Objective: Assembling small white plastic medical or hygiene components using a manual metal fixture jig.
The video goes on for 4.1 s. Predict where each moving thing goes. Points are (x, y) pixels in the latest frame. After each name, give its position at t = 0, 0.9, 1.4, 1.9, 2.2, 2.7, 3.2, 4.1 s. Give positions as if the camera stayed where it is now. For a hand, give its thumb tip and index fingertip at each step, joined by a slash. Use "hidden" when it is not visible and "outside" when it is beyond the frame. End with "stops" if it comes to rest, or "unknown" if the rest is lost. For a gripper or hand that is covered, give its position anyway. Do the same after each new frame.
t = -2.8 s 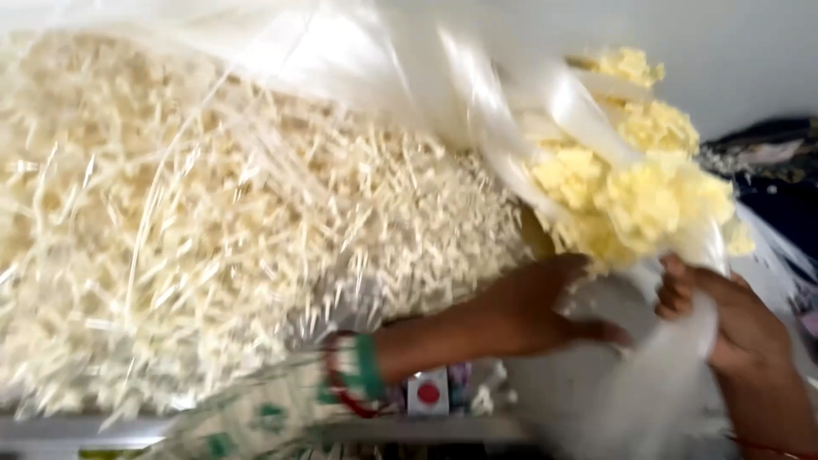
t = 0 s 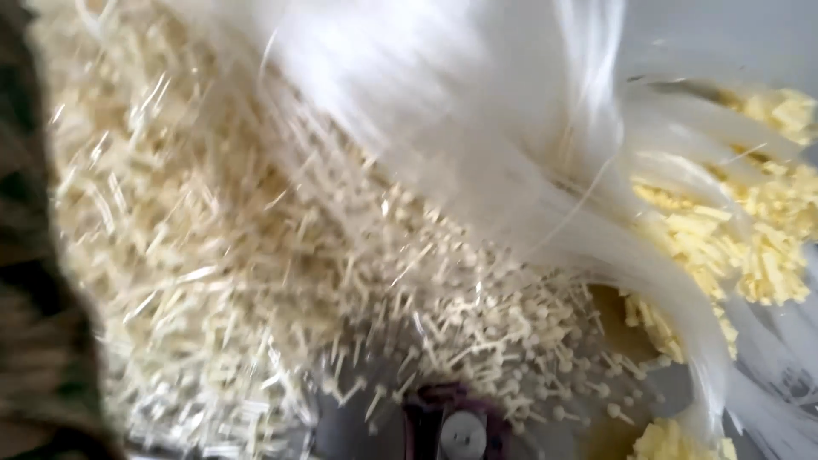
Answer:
clear tube bundle with yellow clamps: (677, 442) hidden hidden hidden outside outside outside outside
left hand: (137, 81)/(131, 83) (327, 340)/(332, 331) (209, 298)/(215, 290) (474, 421)/(473, 409) (317, 383)/(297, 337) (402, 304)/(335, 280) (218, 336)/(149, 317) (418, 346)/(396, 274)

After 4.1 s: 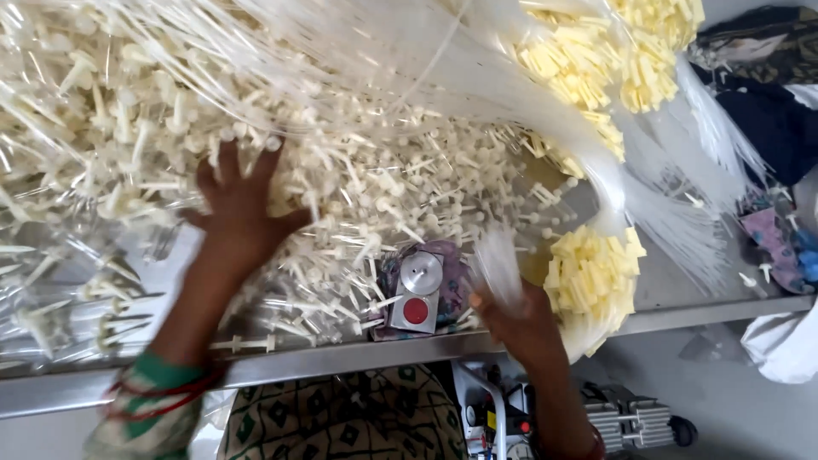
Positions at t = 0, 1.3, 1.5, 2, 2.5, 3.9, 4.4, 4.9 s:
clear tube bundle with yellow clamps: (592, 281) (571, 276) (572, 277) (575, 275) (589, 283) (590, 279) (577, 274) (584, 281)
clear drip chamber with white spike: hidden hidden hidden hidden hidden (376, 271) (442, 344) (426, 358)
left hand: (313, 210)/(266, 132) (428, 347)/(445, 333) (426, 348)/(444, 334) (428, 354)/(435, 346) (367, 285)/(371, 262) (354, 296)/(370, 265) (429, 351)/(448, 331) (419, 352)/(425, 342)
right hand: (478, 299)/(485, 284) (454, 350)/(458, 343) (463, 350)/(465, 343) (446, 366)/(449, 351) (457, 338)/(460, 320) (445, 341)/(461, 311) (466, 347)/(470, 337) (451, 375)/(474, 340)

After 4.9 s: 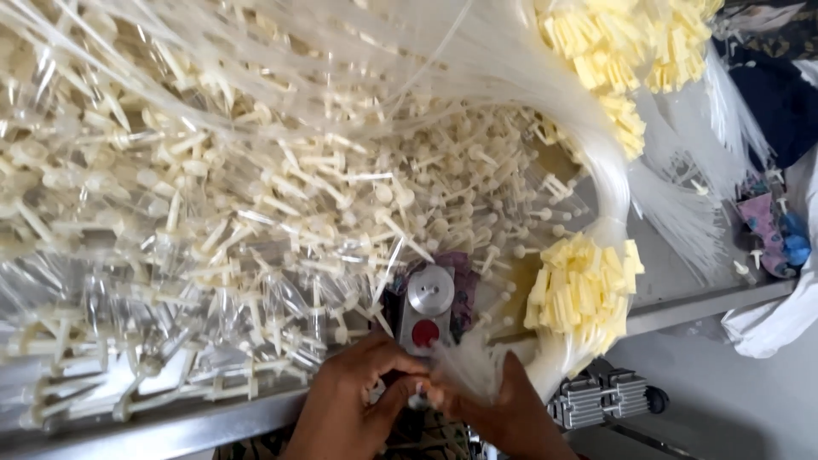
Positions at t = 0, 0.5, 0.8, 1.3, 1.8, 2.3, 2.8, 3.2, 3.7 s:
clear tube bundle with yellow clamps: (582, 289) (587, 295) (594, 300) (583, 299) (578, 298) (587, 297) (578, 295) (578, 297) (593, 297)
clear drip chamber with white spike: hidden (348, 298) (378, 358) (421, 378) (403, 394) hidden hidden hidden hidden
clear drip chamber with white spike: hidden hidden hidden hidden hidden (300, 319) (410, 362) (411, 377) (375, 354)
left hand: (409, 383)/(415, 371) (351, 316)/(346, 292) (380, 373)/(380, 338) (409, 387)/(427, 360) (419, 412)/(420, 388) (327, 345)/(301, 327) (424, 373)/(431, 374) (436, 390)/(439, 391) (374, 353)/(383, 349)
right hand: (442, 397)/(465, 353) (451, 360)/(452, 352) (444, 356)/(451, 336) (448, 379)/(447, 371) (437, 394)/(451, 351) (438, 360)/(448, 338) (438, 387)/(441, 343) (436, 405)/(444, 329) (441, 372)/(440, 335)

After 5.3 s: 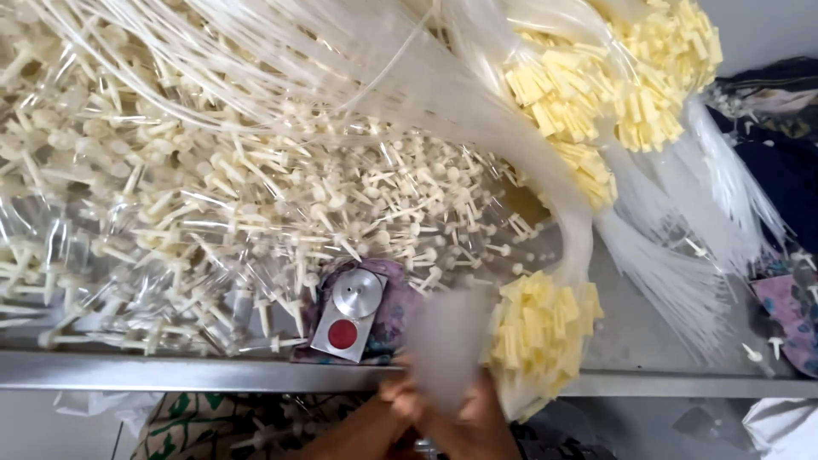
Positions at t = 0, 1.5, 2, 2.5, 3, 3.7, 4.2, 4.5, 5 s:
clear tube bundle with yellow clamps: (542, 332) (522, 346) (503, 350) (518, 348) (509, 349) (507, 349) (518, 351) (524, 343) (529, 349)
metal jig with red button: (349, 313) (338, 350) (335, 335) (345, 340) stops
purple patterned cloth: (367, 296) (333, 302) (326, 298) (326, 298) (326, 298) (326, 298) (326, 298) (340, 297) (354, 316)
clear drip chamber with white spike: hidden hidden hidden hidden (278, 365) (339, 415) (292, 419) hidden hidden
left hand: outside (316, 443)/(338, 292) (329, 373)/(339, 333) (250, 340)/(259, 318) (275, 369)/(288, 340) (329, 413)/(356, 402) (305, 406)/(335, 378) (303, 307)/(345, 273) (307, 301)/(326, 295)
right hand: (396, 419)/(401, 377) (380, 351)/(393, 341) (373, 389)/(389, 371) (385, 398)/(405, 394) (369, 400)/(380, 384) (371, 423)/(386, 408) (394, 399)/(404, 385) (399, 318)/(419, 297) (398, 318)/(415, 292)

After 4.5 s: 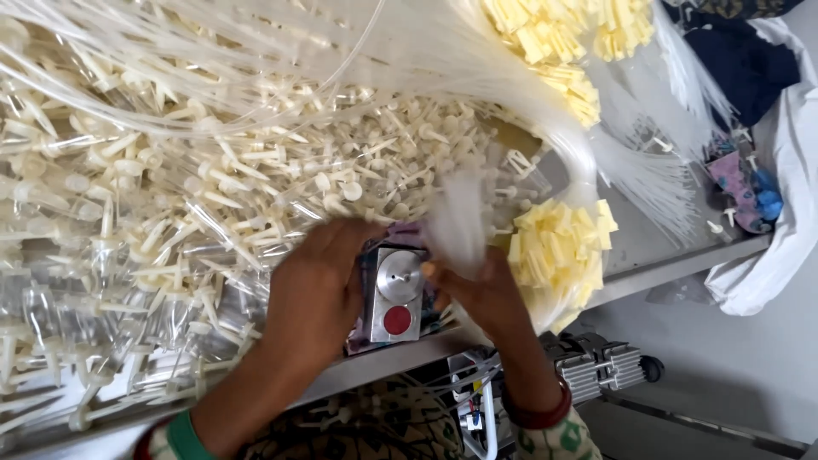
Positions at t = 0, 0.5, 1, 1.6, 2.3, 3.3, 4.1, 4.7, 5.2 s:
clear tube bundle with yellow clamps: (560, 256) (572, 259) (565, 255) (570, 261) (567, 253) (567, 240) (570, 242) (554, 265) (549, 264)
metal jig with red button: (397, 295) (397, 295) (397, 295) (397, 295) (397, 295) (393, 296) (389, 297) (378, 290) (378, 290)
purple patterned cloth: (390, 258) (396, 274) (365, 285) (365, 285) (387, 236) (383, 253) (373, 250) (359, 255) (359, 255)
left hand: (344, 279)/(380, 234) (337, 273)/(356, 262) (373, 232)/(394, 213) (322, 279)/(334, 269) (334, 225)/(366, 187) (383, 210)/(363, 225) (373, 170)/(372, 179) (364, 334)/(369, 306) (347, 338)/(341, 325)
right hand: (435, 265)/(445, 240) (441, 265)/(445, 236) (419, 287)/(442, 264) (421, 288)/(434, 271) (436, 244)/(443, 238) (427, 271)/(427, 251) (425, 274)/(429, 247) (433, 347)/(432, 326) (437, 342)/(452, 327)

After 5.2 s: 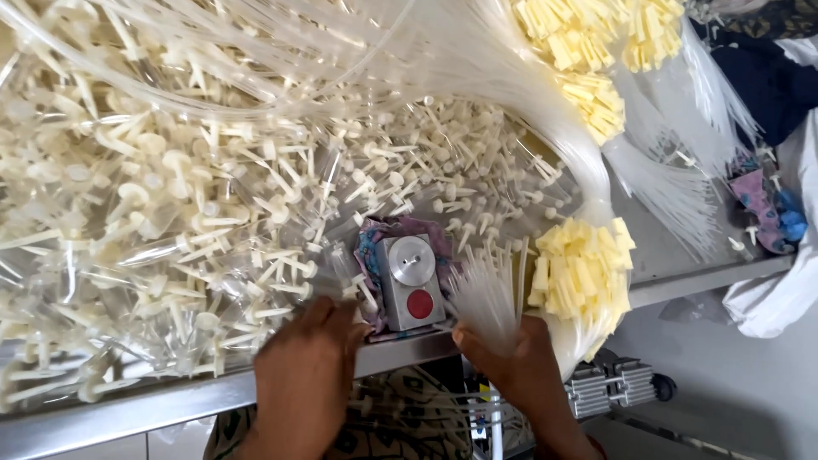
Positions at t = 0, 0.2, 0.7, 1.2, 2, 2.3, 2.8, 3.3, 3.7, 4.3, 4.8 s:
clear drip chamber with white spike: hidden hidden hidden hidden hidden (348, 274) (405, 349) (428, 347) (427, 358) hidden hidden
clear drip chamber with white spike: hidden hidden hidden hidden hidden hidden (318, 276) (318, 276) (318, 276) (318, 276) (422, 343)
left hand: (379, 329)/(374, 316) (326, 350)/(337, 327) (406, 362)/(416, 326) (412, 371)/(433, 343) (371, 310)/(370, 284) (339, 302)/(340, 255) (422, 355)/(421, 350) (413, 357)/(424, 332) (409, 364)/(424, 337) (392, 340)/(398, 322) (410, 347)/(425, 319)
right hand: (461, 341)/(475, 328) (451, 331)/(454, 321) (446, 353)/(452, 340) (449, 365)/(451, 357) (453, 344)/(478, 329) (445, 337)/(453, 325) (443, 361)/(483, 349) (457, 345)/(466, 333) (450, 360)/(459, 339) (451, 345)/(477, 334) (455, 343)/(457, 337)

